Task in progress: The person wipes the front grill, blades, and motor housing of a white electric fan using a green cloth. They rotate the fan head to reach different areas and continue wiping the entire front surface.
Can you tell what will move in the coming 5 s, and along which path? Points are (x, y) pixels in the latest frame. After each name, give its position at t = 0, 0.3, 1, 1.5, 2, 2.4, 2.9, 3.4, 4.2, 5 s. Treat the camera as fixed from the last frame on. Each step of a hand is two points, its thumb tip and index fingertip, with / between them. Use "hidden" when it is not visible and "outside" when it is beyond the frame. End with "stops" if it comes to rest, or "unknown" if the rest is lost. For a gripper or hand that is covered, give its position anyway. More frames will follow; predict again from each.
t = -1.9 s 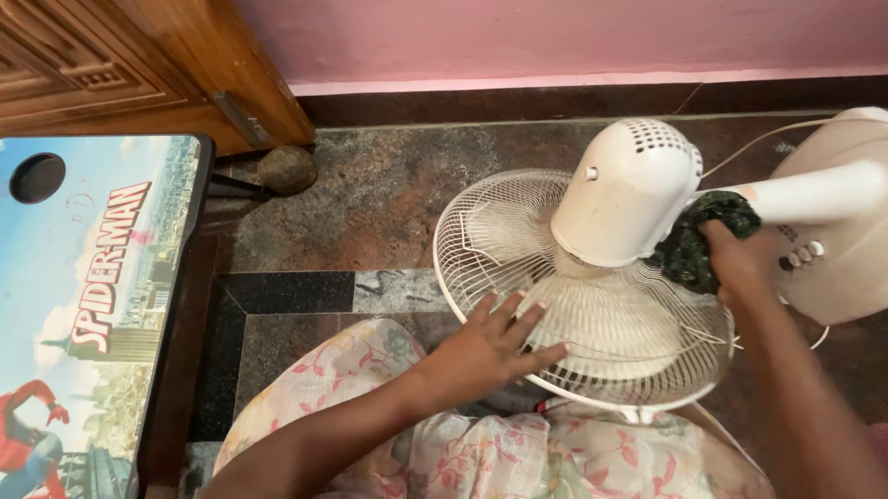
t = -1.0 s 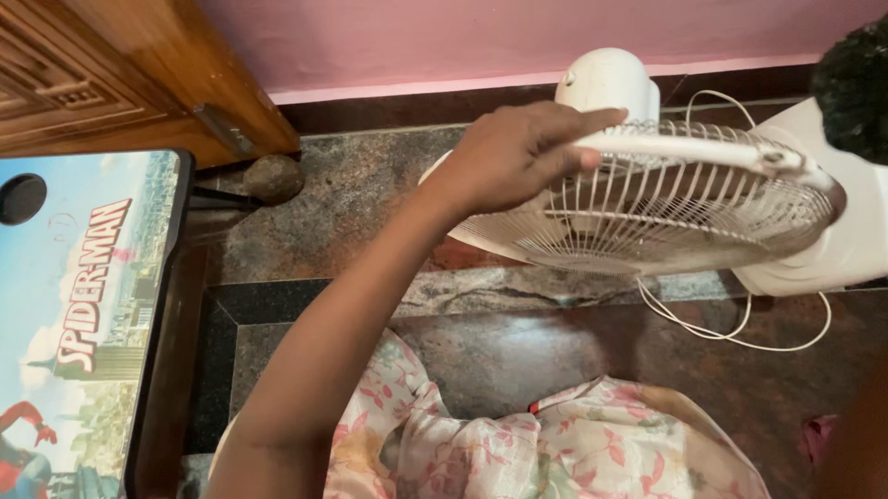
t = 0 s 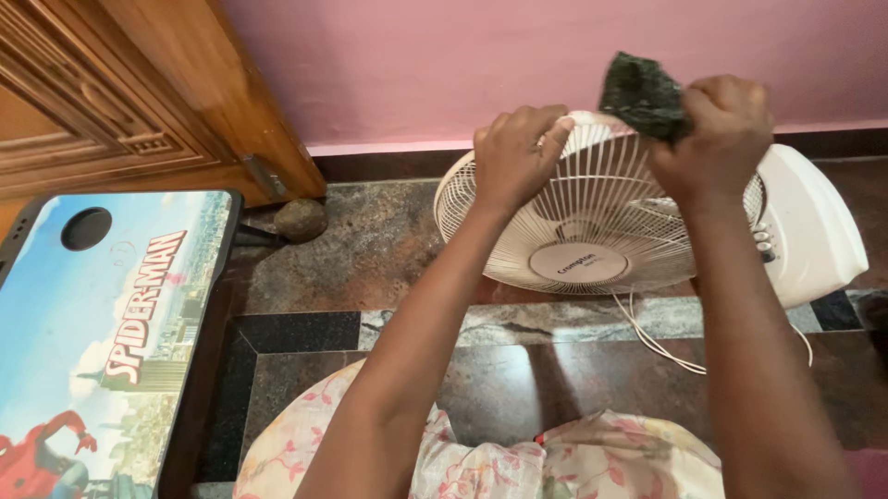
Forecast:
white electric table fan: (631, 215) (628, 218) (646, 190) (635, 207) (614, 225) (608, 218) (633, 219) (634, 219) (593, 248) (574, 240)
dark green cloth: (645, 100) (682, 91) (742, 266) (734, 275) (711, 287) (715, 275) (714, 297) (699, 302) (676, 215) (624, 215)
left hand: (568, 117)/(567, 114) (583, 129)/(574, 121) (530, 103)/(532, 96) (505, 120)/(506, 119) (559, 147)/(502, 110) (565, 147)/(507, 97) (597, 178)/(538, 122) (616, 210)/(549, 161) (600, 211)/(548, 155) (590, 212)/(543, 163)
right hand: (672, 121)/(677, 119) (688, 116)/(702, 125) (747, 252)/(727, 235) (741, 264)/(724, 243) (703, 285)/(685, 270) (699, 280)/(696, 271) (707, 284)/(686, 267) (700, 281)/(680, 265) (611, 231)/(692, 184) (638, 199)/(675, 162)

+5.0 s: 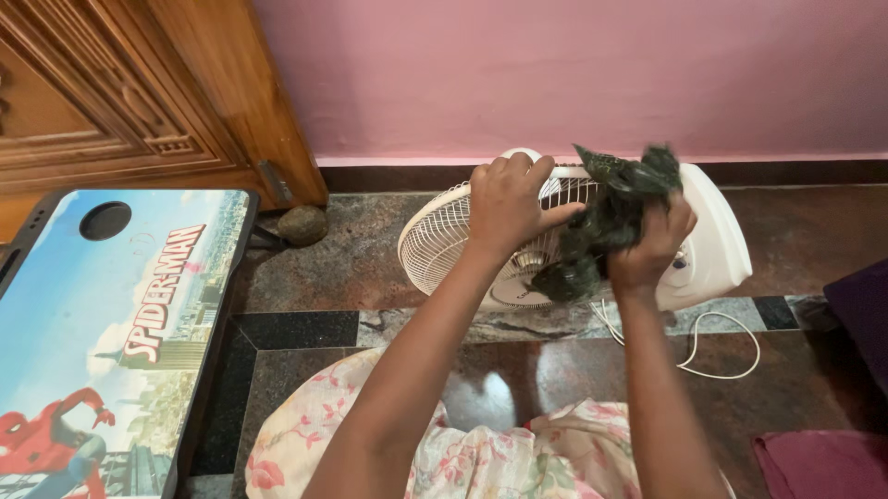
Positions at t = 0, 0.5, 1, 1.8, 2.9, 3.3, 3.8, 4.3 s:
dark green cloth: (608, 215) (551, 296) (630, 206) (580, 265) (574, 257) (565, 268) (603, 176) (613, 227)
left hand: (582, 210)/(544, 170) (588, 215)/(544, 172) (585, 221)/(543, 181) (563, 194)/(544, 171) (556, 180)/(557, 169) (552, 182)/(558, 170) (558, 180)/(558, 167) (578, 197)/(546, 161)
right hand: (618, 202)/(647, 171) (569, 310)/(558, 291) (641, 203)/(644, 183) (548, 274)/(573, 254) (548, 268)/(562, 248) (534, 278)/(550, 261) (557, 203)/(590, 172) (593, 233)/(624, 210)

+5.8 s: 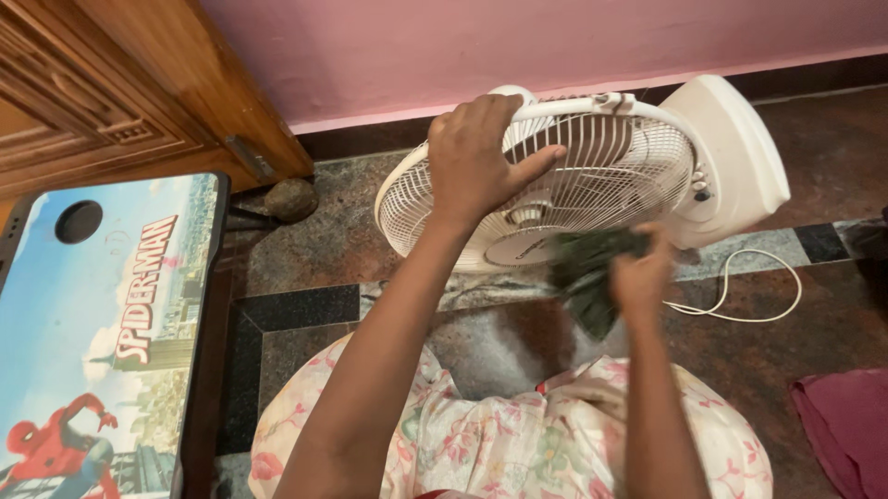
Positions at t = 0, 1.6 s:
dark green cloth: (594, 274) (648, 218)
right hand: (622, 243)/(636, 227) (681, 221)/(674, 202)

